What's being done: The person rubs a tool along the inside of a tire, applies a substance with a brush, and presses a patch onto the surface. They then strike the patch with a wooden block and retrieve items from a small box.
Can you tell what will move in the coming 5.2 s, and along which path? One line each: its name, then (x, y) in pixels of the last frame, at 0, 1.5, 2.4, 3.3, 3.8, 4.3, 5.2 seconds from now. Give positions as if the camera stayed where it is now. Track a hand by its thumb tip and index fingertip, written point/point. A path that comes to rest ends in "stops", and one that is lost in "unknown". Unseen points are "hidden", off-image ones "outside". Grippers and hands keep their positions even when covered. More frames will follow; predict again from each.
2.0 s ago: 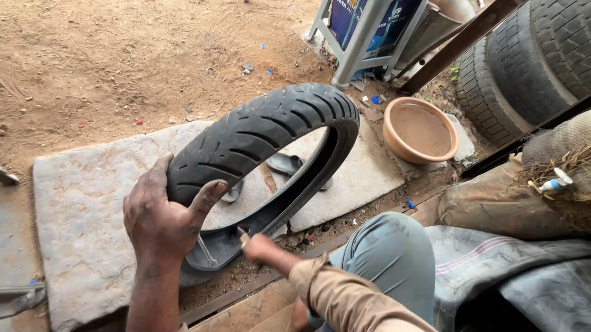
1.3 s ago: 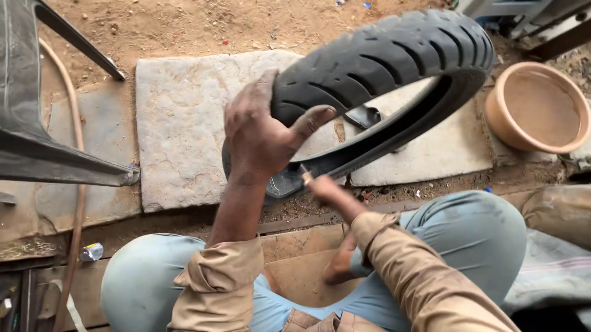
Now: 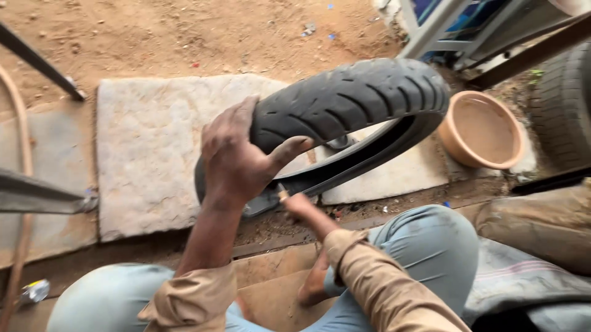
black motorcycle tire: (328, 113) (345, 115) (340, 116) (343, 118) (345, 114) (331, 110) (331, 112)
wooden-handled metal loop scraper: (284, 196) (274, 204) (279, 203) (274, 203) (279, 197) (287, 189) (282, 194)
left hand: (308, 145)/(252, 99) (317, 150)/(263, 103) (319, 152)/(265, 106) (324, 153)/(270, 105) (318, 149)/(264, 99) (316, 143)/(258, 92) (321, 147)/(264, 93)
right hand: (280, 198)/(284, 207) (270, 201)/(276, 219) (277, 201)/(279, 214) (272, 207)/(274, 212) (276, 205)/(281, 211) (286, 190)/(285, 198) (277, 189)/(280, 201)

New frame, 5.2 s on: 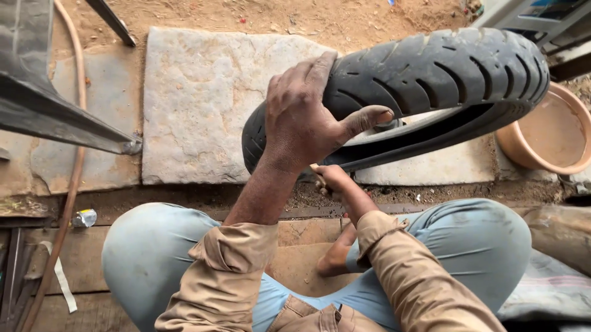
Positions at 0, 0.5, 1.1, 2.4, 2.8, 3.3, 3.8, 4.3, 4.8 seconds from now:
black motorcycle tire: (404, 83) (402, 80) (397, 84) (399, 79) (397, 80) (398, 82) (401, 81) (402, 72) (391, 73)
left hand: (387, 120)/(330, 55) (381, 121)/(325, 57) (385, 121)/(327, 54) (384, 119)/(330, 53) (384, 118)/(328, 50) (382, 119)/(325, 52) (379, 117)/(321, 49) (365, 117)/(315, 56) (375, 116)/(313, 54)
right hand: (311, 165)/(313, 178) (315, 173)/(316, 170) (309, 173)/(309, 174) (317, 171)/(317, 169) (310, 163)/(306, 174) (313, 164)/(312, 171) (324, 172)/(321, 173) (313, 172)/(314, 170) (314, 176)/(307, 176)

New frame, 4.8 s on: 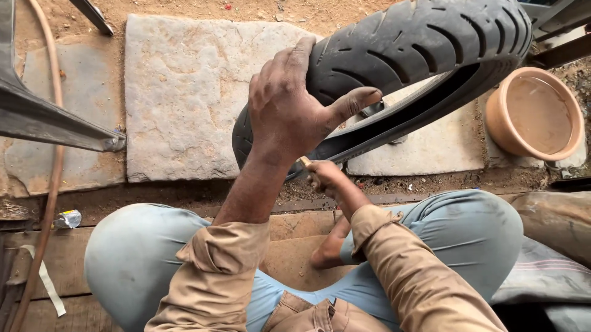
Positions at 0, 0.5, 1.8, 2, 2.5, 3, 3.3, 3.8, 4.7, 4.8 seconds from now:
black motorcycle tire: (388, 60) (386, 57) (412, 73) (411, 78) (409, 73) (404, 74) (401, 73) (397, 71) (389, 73) (390, 71)
left hand: (372, 105)/(306, 41) (371, 100)/(305, 41) (377, 119)/(317, 59) (380, 119)/(321, 58) (378, 119)/(318, 56) (379, 120)/(320, 54) (379, 118)/(320, 49) stops
right hand: (308, 168)/(301, 168) (309, 167)/(305, 169) (298, 173)/(297, 173) (293, 174)/(292, 178) (304, 169)/(310, 177) (302, 171)/(301, 172) (309, 167)/(307, 172) (304, 169)/(303, 168) (311, 162)/(303, 161) (305, 165)/(302, 166)

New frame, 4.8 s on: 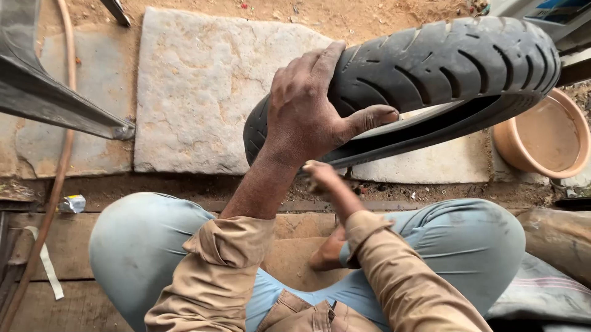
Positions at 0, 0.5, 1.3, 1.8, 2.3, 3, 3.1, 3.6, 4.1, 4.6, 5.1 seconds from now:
black motorcycle tire: (406, 76) (411, 76) (415, 77) (415, 75) (409, 80) (410, 75) (416, 76) (410, 73) (423, 73) (413, 88) (414, 83)
wooden-handled metal loop scraper: (309, 167) (314, 172) (311, 168) (309, 167) (308, 168) (316, 166) (323, 164) (320, 164) (320, 160) (311, 169) (312, 167)
right hand: (310, 167)/(308, 167) (308, 167)/(304, 162) (309, 173)/(313, 161) (308, 170)/(305, 167) (307, 168)/(303, 168) (314, 170)/(307, 170) (322, 164)/(317, 165) (319, 167)/(314, 168) (319, 162)/(315, 161) (310, 170)/(308, 171) (315, 168)/(312, 170)

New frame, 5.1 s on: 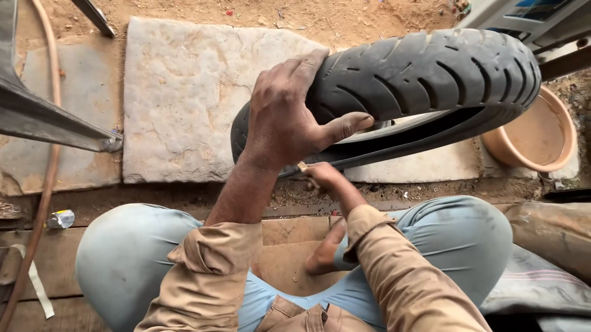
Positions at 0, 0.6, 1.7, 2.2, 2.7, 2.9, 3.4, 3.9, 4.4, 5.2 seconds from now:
black motorcycle tire: (395, 83) (390, 81) (389, 84) (381, 68) (380, 72) (381, 70) (376, 67) (379, 63) (377, 66) (379, 72)
wooden-handled metal loop scraper: (304, 169) (306, 168) (318, 169) (329, 170) (320, 165) (325, 166) (323, 169) (307, 163) stops
left hand: (369, 126)/(321, 55) (368, 125)/(321, 52) (367, 127)/(319, 53) (345, 110)/(290, 44) (346, 115)/(295, 46) (346, 109)/(293, 46) (345, 106)/(287, 45) (344, 105)/(286, 45) (349, 104)/(288, 45) (353, 109)/(298, 45)
right hand: (307, 170)/(304, 172) (307, 165)/(304, 172) (315, 159)/(311, 166) (331, 169)/(325, 171) (320, 171)/(323, 171) (325, 168)/(325, 176) (325, 160)/(319, 168) (301, 166)/(301, 169) (308, 174)/(306, 170) (300, 168)/(297, 165)

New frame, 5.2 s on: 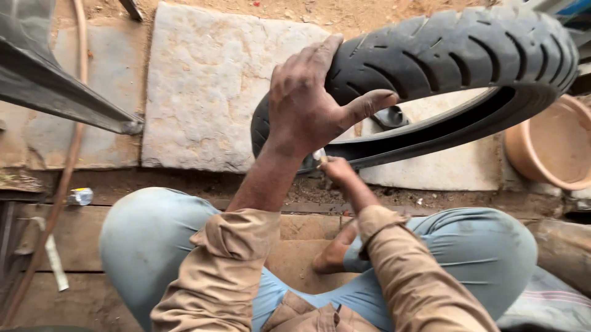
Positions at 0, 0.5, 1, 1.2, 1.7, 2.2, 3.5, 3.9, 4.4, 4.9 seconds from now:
wooden-handled metal loop scraper: (323, 160) (312, 159) (321, 158) (337, 157) (323, 154) (337, 157) (325, 154) (326, 155) (335, 156) (327, 155)
left hand: (385, 102)/(332, 34) (384, 106)/(331, 37) (371, 99)/(324, 33) (370, 101)/(325, 33) (375, 100)/(326, 34) (374, 102)/(328, 34) (380, 105)/(330, 35) (381, 103)/(330, 36) (374, 105)/(326, 38) (377, 100)/(327, 35)
right hand: (315, 164)/(312, 161) (309, 166)/(308, 161) (322, 167)/(321, 155) (335, 164)/(335, 158) (334, 160)/(323, 153) (345, 163)/(332, 154) (330, 159)/(330, 154) (332, 161)/(328, 155) (336, 159)/(334, 155) (334, 163)/(332, 158)

